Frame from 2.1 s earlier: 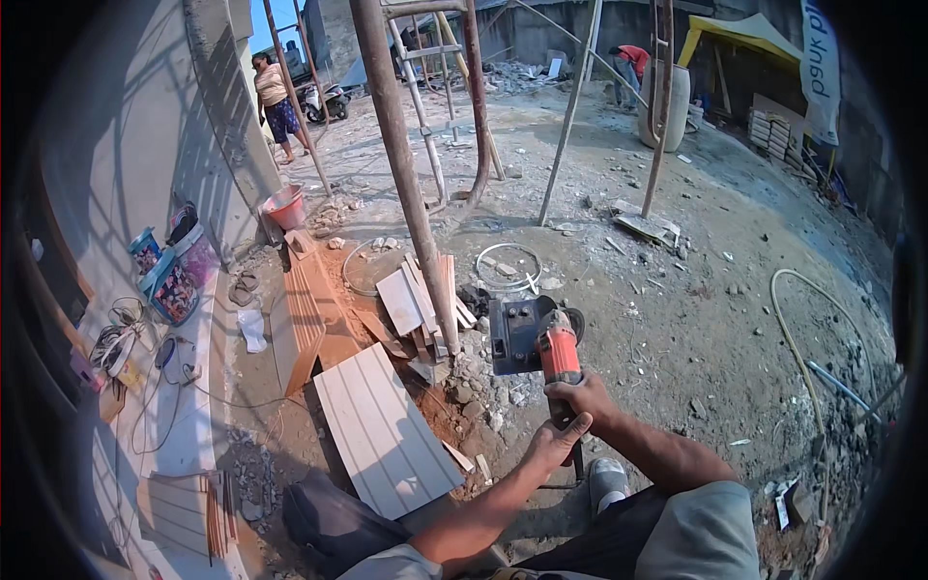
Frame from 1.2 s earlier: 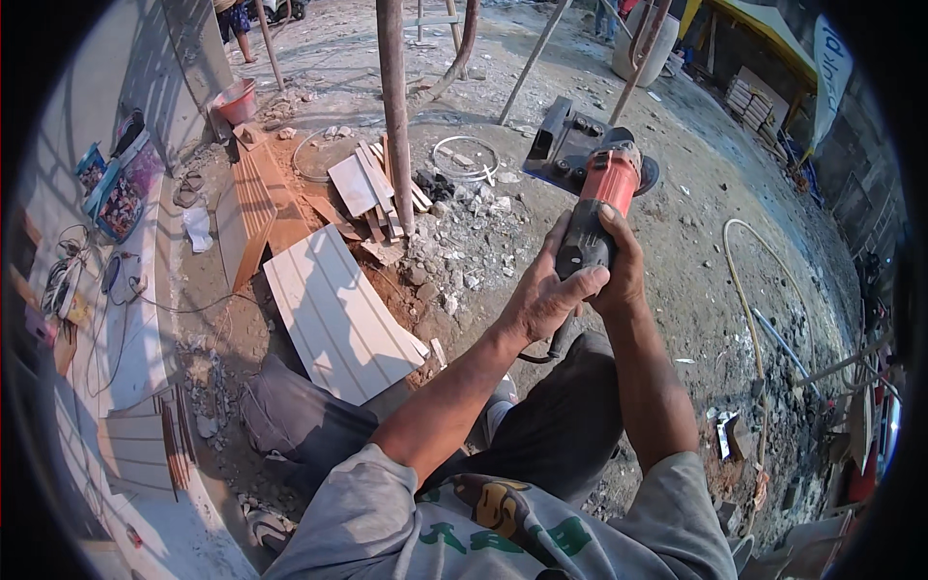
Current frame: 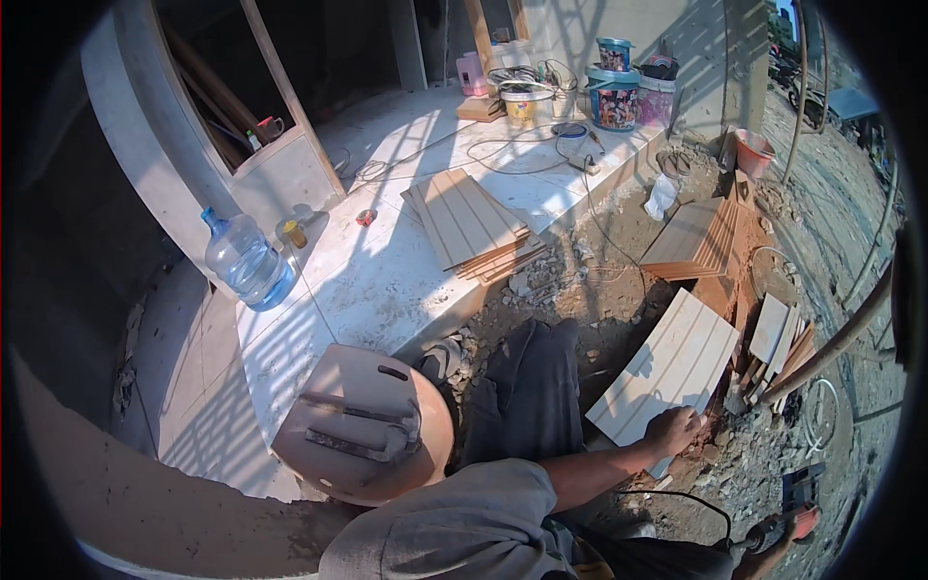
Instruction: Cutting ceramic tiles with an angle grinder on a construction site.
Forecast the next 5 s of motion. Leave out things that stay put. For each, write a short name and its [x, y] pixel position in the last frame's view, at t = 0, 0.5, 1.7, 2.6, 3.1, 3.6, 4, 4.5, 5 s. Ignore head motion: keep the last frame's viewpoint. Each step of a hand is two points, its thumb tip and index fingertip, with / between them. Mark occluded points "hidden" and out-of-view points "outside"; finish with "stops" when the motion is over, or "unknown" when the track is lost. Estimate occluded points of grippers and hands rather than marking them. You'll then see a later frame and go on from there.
red angle grinder with guide plate: [799, 522] [796, 524] [794, 507] [794, 501] [790, 495] stops
beige striped ceramic tile: [667, 374] [679, 375] [685, 357] [630, 332] [625, 332] stops
left hand: [704, 422]/[691, 424] [657, 422]/[647, 395] [671, 391]/[679, 357] [607, 324]/[614, 313] [615, 304]/[599, 313] [623, 303]/[604, 309] [631, 303]/[617, 306] [644, 286]/[630, 288] [655, 274]/[642, 275]
right hand: [793, 517]/[781, 517] [791, 521]/[783, 517] [783, 506]/[772, 507] [785, 500]/[774, 502] [782, 497]/[769, 501] [780, 493]/[766, 498] [779, 497]/[766, 502] stops

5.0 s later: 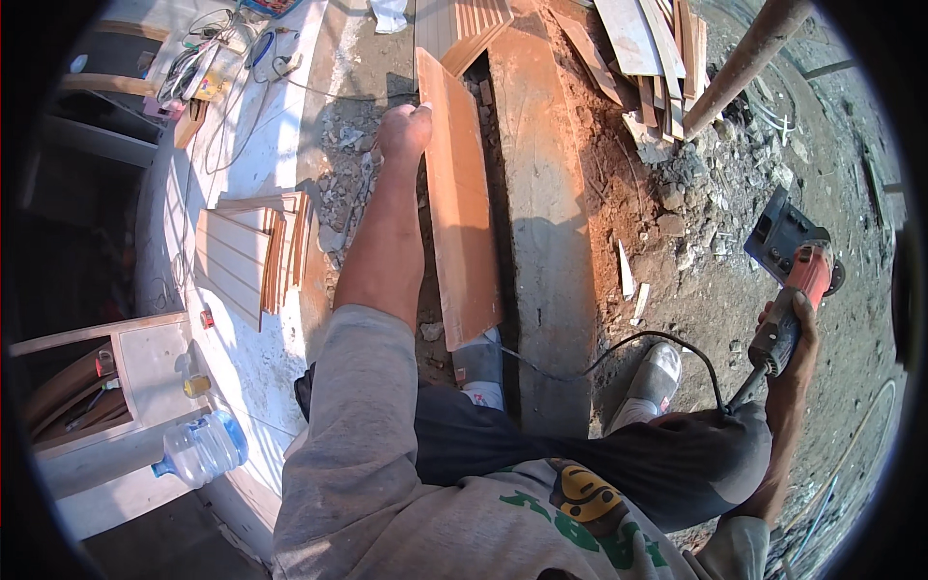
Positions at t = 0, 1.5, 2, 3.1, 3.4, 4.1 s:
red angle grinder with guide plate: [808, 277] [803, 271] [797, 265] [759, 278] [764, 294] [752, 291]
beige striped ceramic tile: [460, 196] [463, 193] [458, 190] [513, 185] [526, 186] [507, 186]
left hand: [429, 104]/[419, 115] [450, 137]/[444, 138] [450, 177]/[450, 176] [526, 187]/[505, 167] [540, 187]/[515, 167] [519, 183]/[501, 165]
right hand: [801, 295]/[784, 295] [797, 290]/[780, 290] [784, 282]/[770, 285] [743, 294]/[741, 292] [746, 305]/[743, 301] [735, 306]/[735, 302]

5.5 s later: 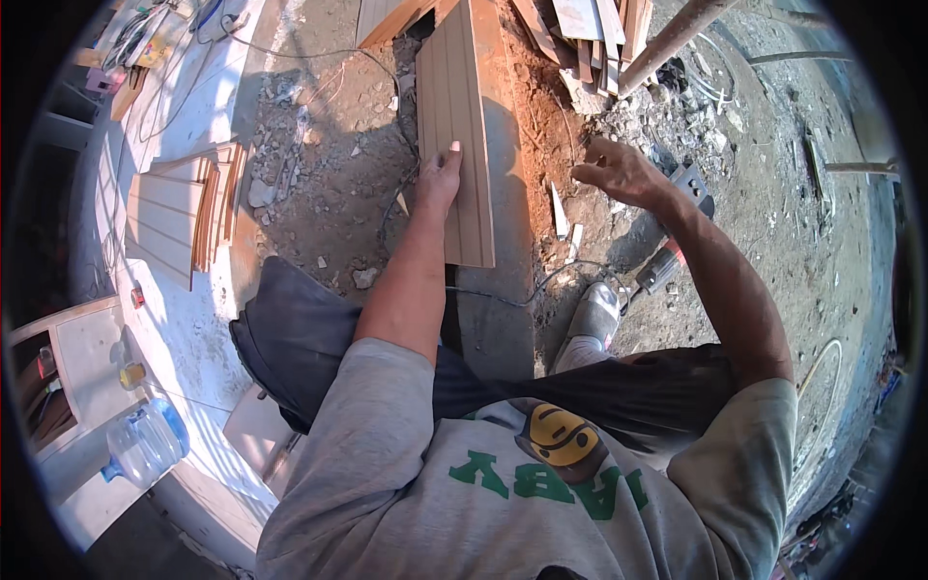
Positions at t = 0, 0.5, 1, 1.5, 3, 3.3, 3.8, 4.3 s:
beige striped ceramic tile: [457, 130] [469, 139] [469, 137] [464, 131] [461, 67] [482, 64] [542, 91] [466, 102]
left hand: [463, 143]/[452, 159] [444, 180]/[441, 201] [438, 183]/[432, 206] [424, 169]/[440, 186] [327, 102]/[360, 92] [333, 99]/[367, 94] [394, 84]/[414, 94] [361, 139]/[401, 124]
right hand: [581, 173]/[597, 175] [477, 194]/[488, 188] [480, 194]/[483, 185] [475, 168]/[480, 167] [633, 338]/[624, 314] [638, 325]/[633, 308] [691, 305]/[670, 308] [703, 365]/[687, 298]

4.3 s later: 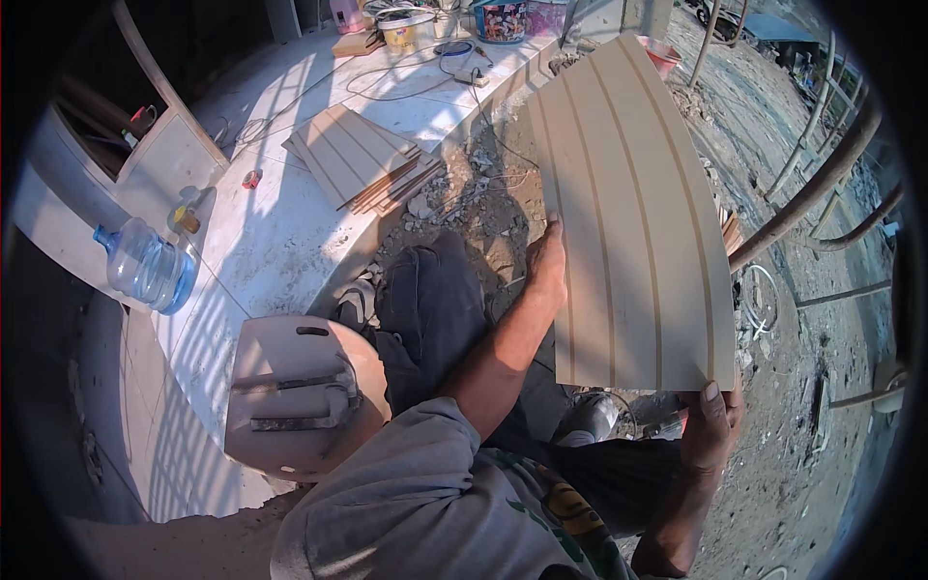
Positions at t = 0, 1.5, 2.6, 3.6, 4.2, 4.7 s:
beige striped ceramic tile: [635, 225] [631, 196] [578, 154] [549, 100] [530, 189] [484, 213]
left hand: [558, 214]/[575, 225] [555, 177]/[578, 190] [510, 155]/[539, 171] [465, 117]/[473, 135] [449, 123]/[431, 118] [389, 137]/[385, 138]
right hand: [708, 383]/[702, 358] [655, 244]/[662, 223] [683, 262]/[669, 231] [615, 115]/[623, 119] [545, 171]/[550, 164] [506, 195]/[498, 189]

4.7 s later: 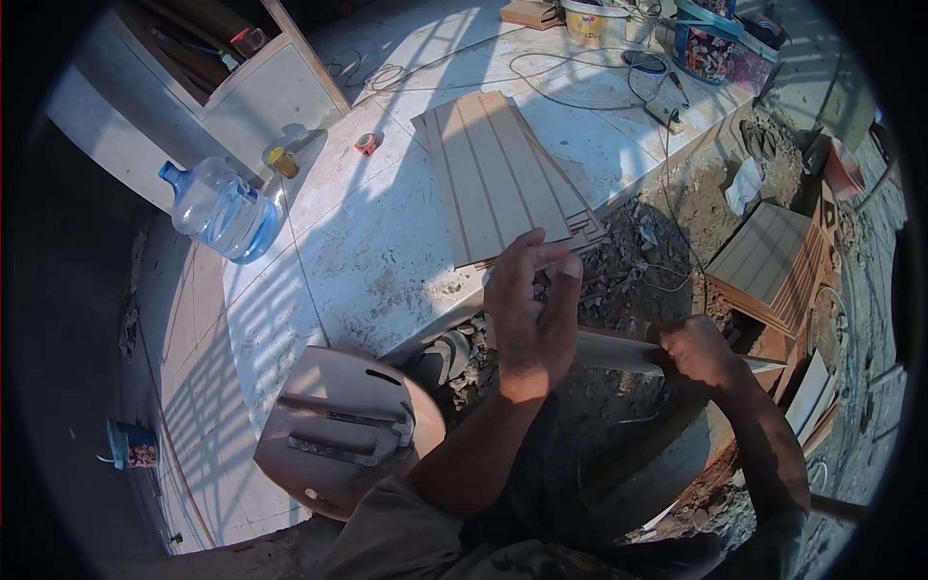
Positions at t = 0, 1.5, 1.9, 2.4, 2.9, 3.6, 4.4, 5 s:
beige striped ceramic tile: [631, 355] [554, 296] [550, 289] [543, 282] [558, 289] stops
beige striped ceramic tile: [489, 177] [500, 182] [482, 179] [457, 160] [523, 166] [734, 429] [703, 430] [695, 415]
left hand: [568, 264]/[560, 252] [449, 197]/[456, 213] [420, 195]/[426, 215] [404, 187]/[423, 195] [462, 178]/[487, 198] [687, 382]/[657, 384] [654, 407]/[634, 408] [649, 405]/[627, 384]
right hand: [666, 363]/[662, 349] [530, 297]/[531, 291] [528, 294]/[527, 285] [520, 274]/[518, 259] [614, 231]/[586, 236] [702, 492]/[680, 498] [683, 481]/[670, 491] [692, 549]/[688, 553]

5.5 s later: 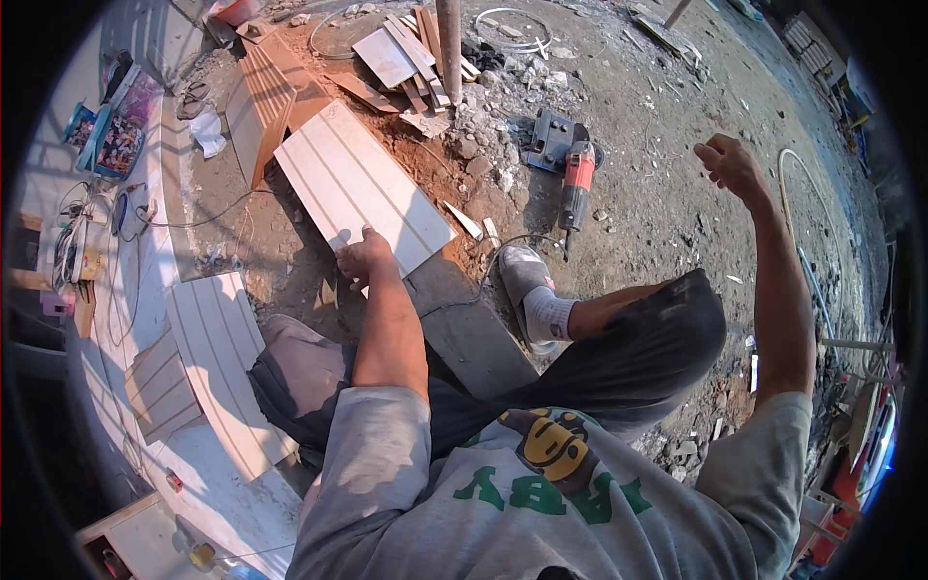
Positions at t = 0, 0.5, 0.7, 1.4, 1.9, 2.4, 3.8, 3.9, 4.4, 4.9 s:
red angle grinder with guide plate: [579, 170] [579, 170] [579, 170] [579, 170] [579, 170] [579, 170] [593, 171] [583, 175] [521, 186] [513, 189]
beige striped ceramic tile: [360, 188] [363, 196] [354, 197] [380, 177] [372, 180] [379, 180] [383, 192] stops
left hand: [366, 227]/[339, 252] [384, 223]/[354, 235] [341, 256]/[328, 275] [363, 222]/[356, 240] [343, 228]/[344, 237] [337, 225]/[331, 241] [606, 230]/[592, 236] [601, 242]/[582, 232] [561, 271]/[541, 246] [557, 266]/[508, 264]
right hand: [697, 146]/[706, 159] [609, 142]/[622, 142] [541, 199]/[553, 189] [449, 213]/[448, 215] [434, 218]/[437, 230] [465, 207]/[468, 220] [584, 185]/[584, 187] [569, 190]/[569, 192] [510, 204]/[533, 203] [526, 189]/[510, 203]

